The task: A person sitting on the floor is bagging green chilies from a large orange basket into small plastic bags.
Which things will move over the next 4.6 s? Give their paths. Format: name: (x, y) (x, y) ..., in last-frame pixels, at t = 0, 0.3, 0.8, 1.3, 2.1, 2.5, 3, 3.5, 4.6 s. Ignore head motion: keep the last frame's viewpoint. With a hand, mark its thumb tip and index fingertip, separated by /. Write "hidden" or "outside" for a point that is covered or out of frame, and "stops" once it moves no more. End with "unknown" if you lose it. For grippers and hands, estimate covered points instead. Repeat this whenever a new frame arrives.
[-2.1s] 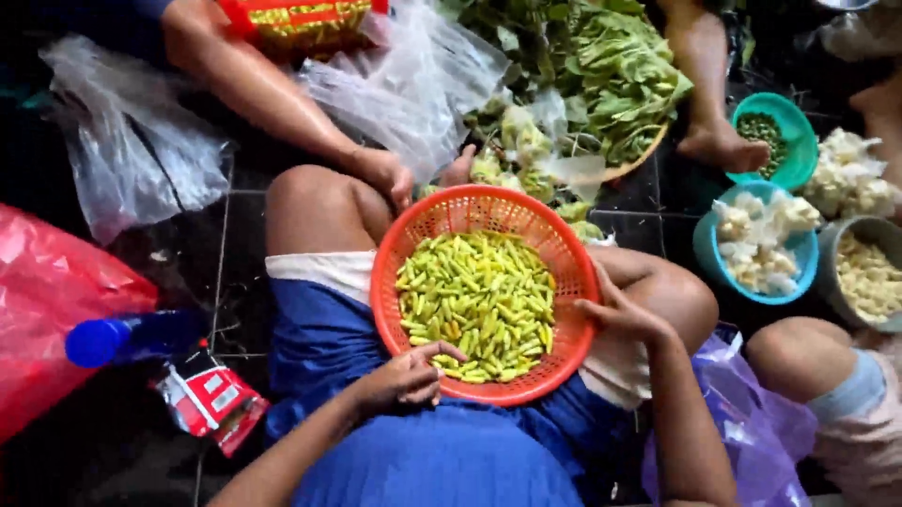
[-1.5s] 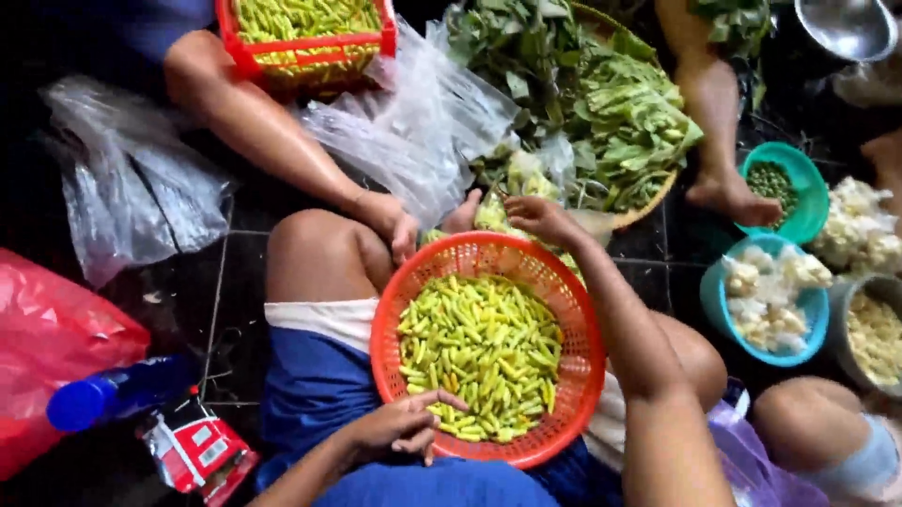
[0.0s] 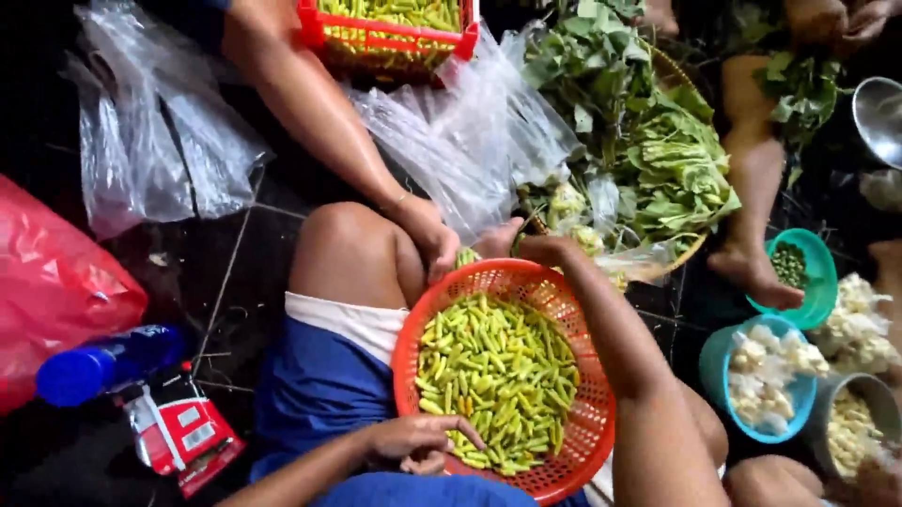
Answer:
small clear bag of green chilies: (567, 201) (567, 201) (563, 216) (518, 359) (471, 445) (460, 428) (480, 424) (489, 436) (479, 426)
left hand: (449, 448)/(476, 449) (447, 450)/(477, 452) (446, 453)/(475, 455) (447, 432)/(470, 434) (437, 456)/(446, 462) (448, 459)/(464, 449) (457, 476)/(459, 479) (456, 480)/(471, 472) (469, 462)/(471, 449)
right hand: (524, 262)/(524, 268) (515, 267)/(512, 273) (563, 250)/(569, 234) (577, 370)/(563, 350) (498, 499)/(475, 476) (481, 496)/(475, 439) outside/(487, 498) outside/(500, 504) (494, 490)/(490, 471)

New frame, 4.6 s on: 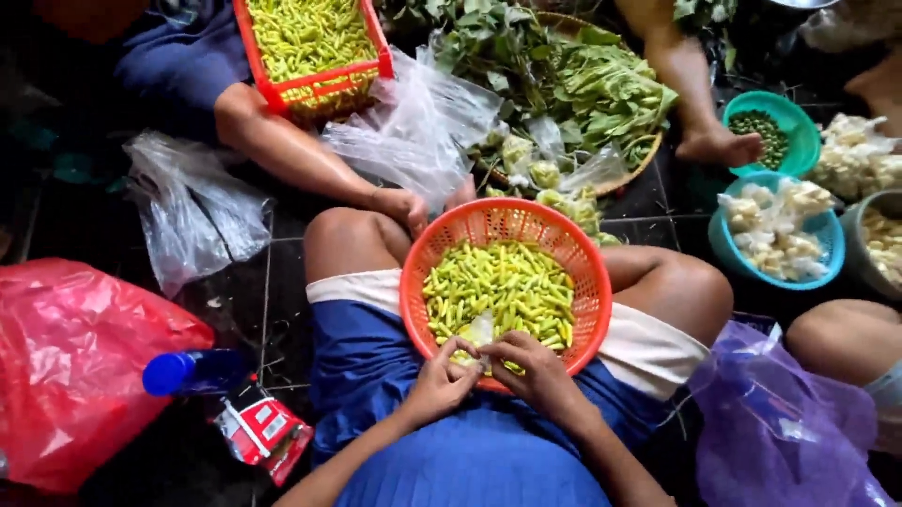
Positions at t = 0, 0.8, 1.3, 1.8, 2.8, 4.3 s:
small clear bag of green chilies: (476, 341) (481, 334) (489, 326) (484, 334) (492, 344) (472, 349)
right hand: (492, 369)/(480, 353) (496, 359)/(496, 346) (496, 347)/(496, 333) (487, 353)/(484, 342) (494, 369)/(490, 357) (496, 370)/(503, 361)

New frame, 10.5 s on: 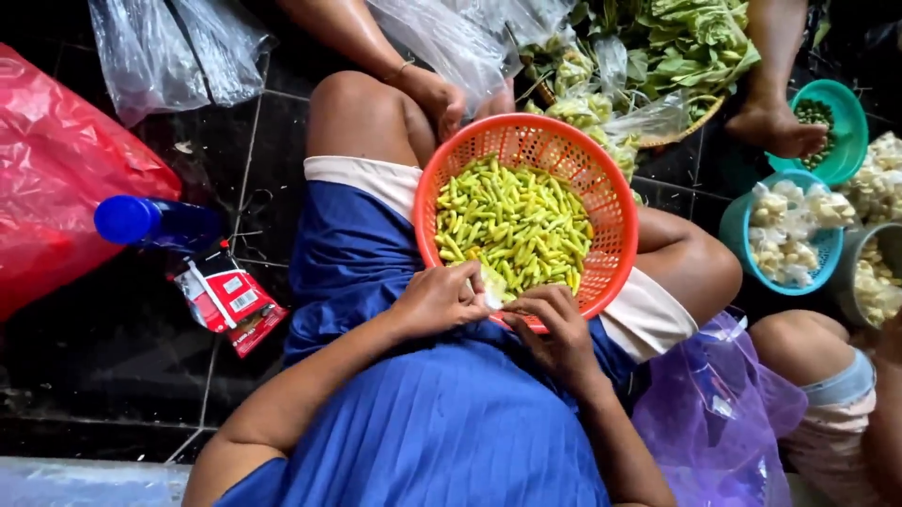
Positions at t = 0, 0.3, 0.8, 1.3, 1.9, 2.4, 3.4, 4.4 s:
small clear bag of green chilies: (492, 287) (492, 287) (505, 300) (498, 291) (516, 309) (525, 304) (504, 284) (668, 271)
left hand: (484, 308)/(475, 297) (488, 310)/(479, 301) (491, 319)/(483, 306) (490, 315)/(479, 307) (492, 312)/(486, 297) (500, 303)/(500, 309) (499, 301)/(484, 316) (456, 250)/(486, 216)
right hand: (506, 316)/(508, 307) (502, 306)/(497, 306) (515, 319)/(516, 318) (504, 303)/(501, 308) (522, 328)/(523, 306) (549, 305)/(523, 283) (542, 266)/(506, 260) (719, 261)/(727, 258)

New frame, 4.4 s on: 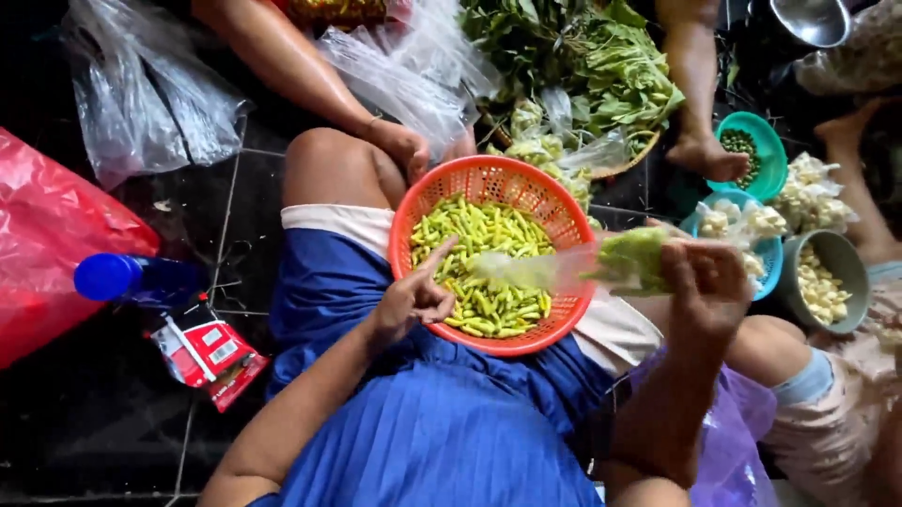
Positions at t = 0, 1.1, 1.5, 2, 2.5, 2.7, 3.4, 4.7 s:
small clear bag of green chilies: (613, 261) (633, 87) (550, 81) (508, 112) (530, 96) stops
small clear bag of green chilies: (592, 155) (592, 155) (592, 155) (592, 155) (579, 146) (597, 122) (563, 53) (587, 169)
left hand: (435, 272)/(459, 240) (423, 272)/(425, 231) (424, 270)/(430, 232) (436, 261)/(453, 236) (440, 271)/(461, 259) (440, 278)/(460, 266) (446, 281)/(465, 266) (439, 286)/(458, 277)
right hand: (662, 255)/(669, 252) (728, 96)/(743, 64) (575, 111)/(584, 108) (526, 152)/(532, 131) (574, 119)/(579, 123) (621, 95)/(617, 101) (597, 53)/(587, 49) (589, 161)/(603, 154)

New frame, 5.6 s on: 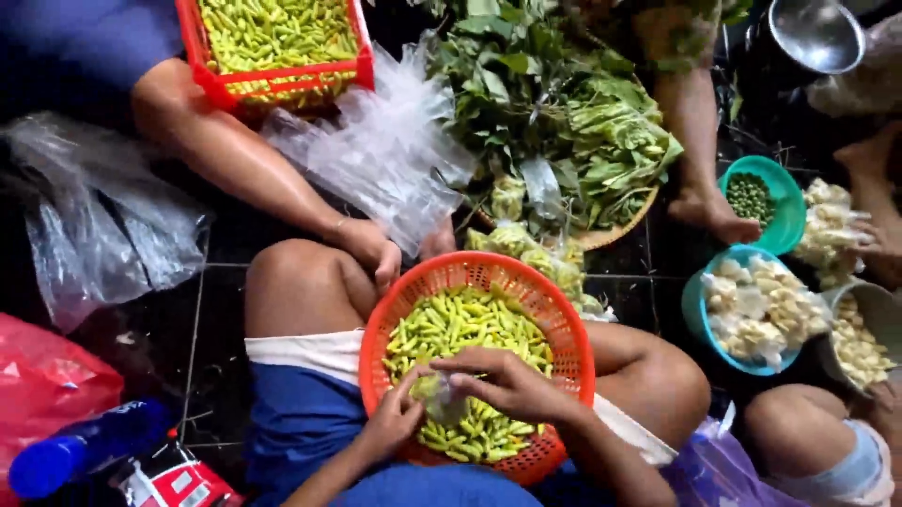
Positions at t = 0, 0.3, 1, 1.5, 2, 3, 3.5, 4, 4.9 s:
small clear bag of green chilies: (438, 394) (431, 383) (443, 377) (509, 348) (516, 364) (617, 392) (698, 415) (668, 316) (520, 208)
left hand: (418, 410)/(433, 371) (420, 413)/(429, 353) (447, 397)/(465, 396) (455, 401)/(452, 414) (440, 413)/(430, 419) (450, 405)/(492, 386) (479, 445)/(517, 413) (477, 435)/(509, 410) (466, 409)/(499, 409)
right hand: (458, 386)/(433, 370) (453, 387)/(439, 369) (459, 374)/(451, 366) (491, 380)/(464, 343) (553, 373)/(550, 336) unknown

